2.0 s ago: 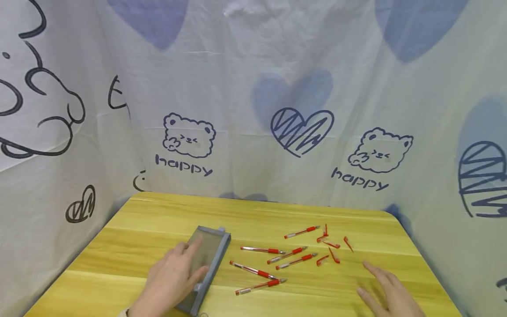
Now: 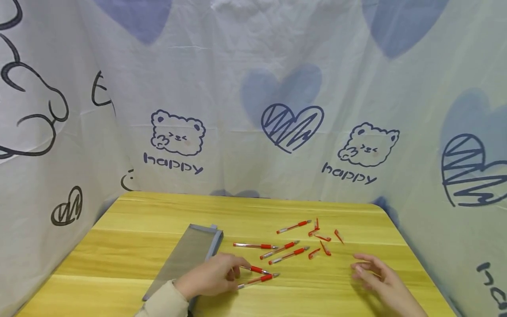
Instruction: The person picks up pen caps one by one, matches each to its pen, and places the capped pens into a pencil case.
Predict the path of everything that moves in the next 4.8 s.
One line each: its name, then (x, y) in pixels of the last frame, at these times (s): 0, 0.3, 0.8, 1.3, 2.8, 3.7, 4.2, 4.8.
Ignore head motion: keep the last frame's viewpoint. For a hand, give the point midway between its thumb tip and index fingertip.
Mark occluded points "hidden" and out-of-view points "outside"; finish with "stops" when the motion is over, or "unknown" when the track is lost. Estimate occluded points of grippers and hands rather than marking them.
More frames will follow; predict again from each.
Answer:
red gel pen: (254, 282) (254, 282) (255, 282) (255, 282) (259, 292) (258, 294) (255, 296) (252, 295)
clear pen cap with red clip: (338, 236) (338, 236) (338, 236) (338, 236) (338, 238) (339, 242) (339, 245) (341, 246)
left hand: (244, 272) (245, 275) (246, 278) (246, 281) (248, 289) (247, 293) (246, 296) (243, 295)
right hand: (348, 256) (347, 253) (342, 241) (340, 229) (329, 227) (332, 234) stops

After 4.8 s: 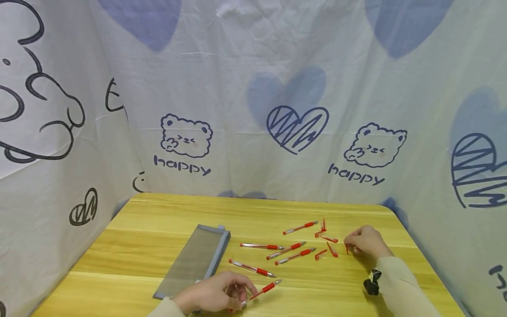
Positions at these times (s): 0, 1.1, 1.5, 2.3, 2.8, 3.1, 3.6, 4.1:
clear pen cap with red clip: (348, 247) (332, 244) (321, 249) (303, 270) (296, 273) (295, 274) (290, 278) (288, 280)
left hand: (249, 294) (251, 289) (253, 287) (256, 286) (260, 289) (261, 292) stops
right hand: (340, 238) (328, 230) (319, 238) (306, 258) (301, 261) (299, 262) (294, 267) (291, 269)

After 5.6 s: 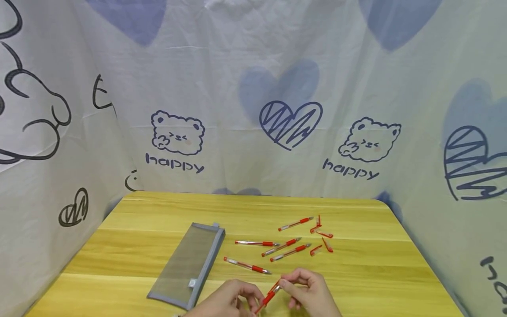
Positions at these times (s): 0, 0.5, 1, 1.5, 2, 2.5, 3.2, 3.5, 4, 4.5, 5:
red gel pen: (260, 308) (259, 304) (257, 286) (249, 255) (244, 233) (242, 225) (246, 224) (248, 226) stops
clear pen cap with red clip: (276, 288) (277, 284) (276, 270) (266, 239) (257, 218) (256, 212) (260, 213) (263, 216) (265, 220) stops
left hand: (256, 305) (255, 300) (256, 284) (249, 252) (243, 232) (242, 224) (246, 222) (248, 222) (248, 221) (245, 220) (249, 224)
right hand: (277, 277) (277, 275) (282, 266) (284, 266) (285, 266) (289, 264) (292, 261) stops

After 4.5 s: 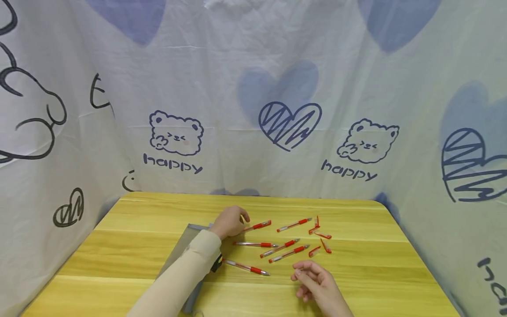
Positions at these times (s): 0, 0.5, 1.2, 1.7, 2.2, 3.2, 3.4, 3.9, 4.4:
left hand: (243, 222) (248, 225) (251, 234) (252, 239) (251, 239) (250, 241) (248, 240) (246, 241) (243, 241)
right hand: (290, 263) (292, 262) (300, 258) (311, 250) (322, 243) (330, 239) (331, 238) (332, 233) (331, 230)

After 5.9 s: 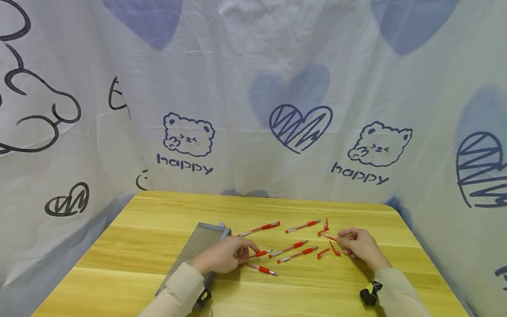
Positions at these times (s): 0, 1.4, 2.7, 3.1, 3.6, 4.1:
clear pen cap with red clip: (332, 238) (332, 238) (336, 238) (336, 239) (336, 244) (329, 251)
right hand: (332, 233) (331, 236) (335, 237) (335, 238) (334, 243) (329, 247)

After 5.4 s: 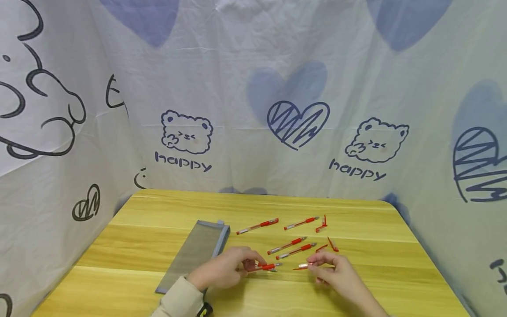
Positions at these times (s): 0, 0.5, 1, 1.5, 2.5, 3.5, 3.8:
clear pen cap with red clip: (302, 267) (295, 271) (291, 273) (289, 275) (287, 272) stops
left hand: (254, 262) (257, 265) (260, 267) (261, 268) (267, 268) (270, 266) (271, 266)
right hand: (303, 259) (296, 262) (292, 264) stops

